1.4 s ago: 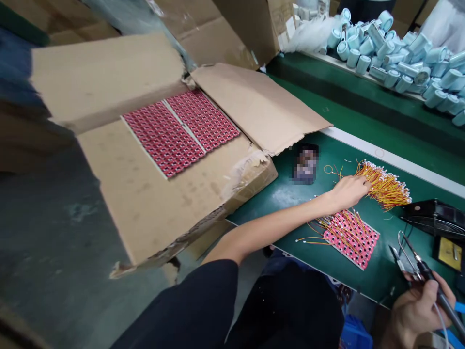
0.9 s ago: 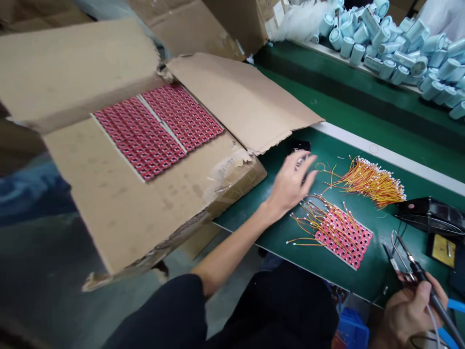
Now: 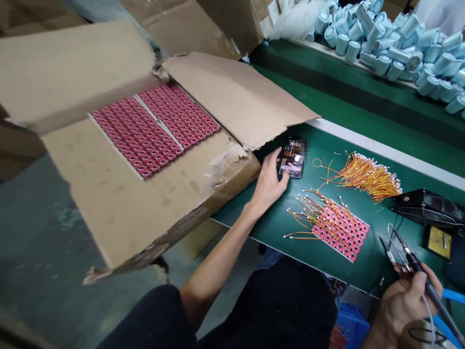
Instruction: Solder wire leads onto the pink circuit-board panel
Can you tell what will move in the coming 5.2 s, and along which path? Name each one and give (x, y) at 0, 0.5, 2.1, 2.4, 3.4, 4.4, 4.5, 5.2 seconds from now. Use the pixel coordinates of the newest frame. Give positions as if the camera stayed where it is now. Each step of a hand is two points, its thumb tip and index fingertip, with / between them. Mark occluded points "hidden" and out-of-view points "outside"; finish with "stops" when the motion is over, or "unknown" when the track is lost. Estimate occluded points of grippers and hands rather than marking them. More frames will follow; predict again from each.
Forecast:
soldering iron: (424, 278) (424, 289) (414, 277) (414, 278) (411, 276) stops
black smartphone: (293, 158) (292, 164) (284, 171) (283, 171) (284, 171) (290, 166) stops
left hand: (288, 169)/(281, 147) (300, 179)/(287, 148) (282, 187)/(278, 171) (281, 196)/(281, 180) (291, 194)/(289, 175) (299, 169)/(293, 157) (299, 169)/(293, 157) (291, 175)/(285, 162)
right hand: (415, 270)/(420, 268) (419, 283)/(426, 283) (406, 274)/(413, 273) (407, 275)/(412, 274) (406, 274)/(411, 269) stops

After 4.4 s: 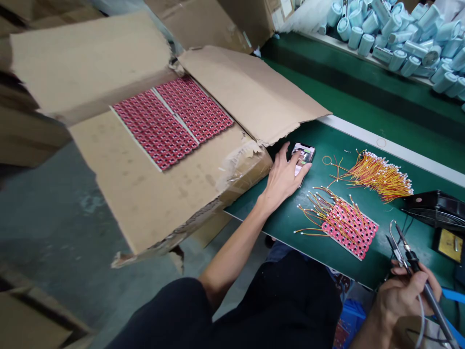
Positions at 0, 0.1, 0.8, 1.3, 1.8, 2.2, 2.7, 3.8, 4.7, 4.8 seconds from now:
left hand: (309, 165)/(302, 153) (309, 165)/(302, 153) (301, 171)/(295, 158) (288, 182)/(287, 168) (286, 184)/(286, 173) (288, 188)/(286, 175) (294, 187)/(292, 175) (295, 191)/(296, 178) (309, 164)/(304, 136) (309, 163)/(304, 134)

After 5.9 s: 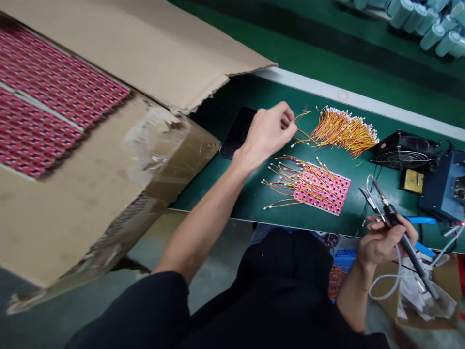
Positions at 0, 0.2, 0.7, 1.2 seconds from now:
soldering iron: (400, 231) (395, 233) (340, 188) hidden
red and yellow wire lead: (293, 120) (285, 116) (273, 106) (260, 128)
right hand: (399, 227)/(397, 222) (394, 237)/(396, 228) (321, 181)/(331, 168) unknown

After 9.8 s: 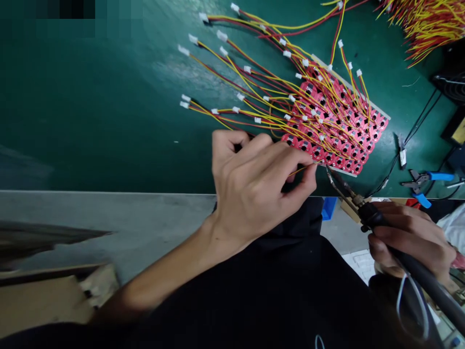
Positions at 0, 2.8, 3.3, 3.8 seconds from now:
red and yellow wire lead: (296, 171) (285, 165) (285, 165) hidden
left hand: (311, 161)/(308, 171) (301, 145)/(305, 143) outside (343, 212)/(348, 216)

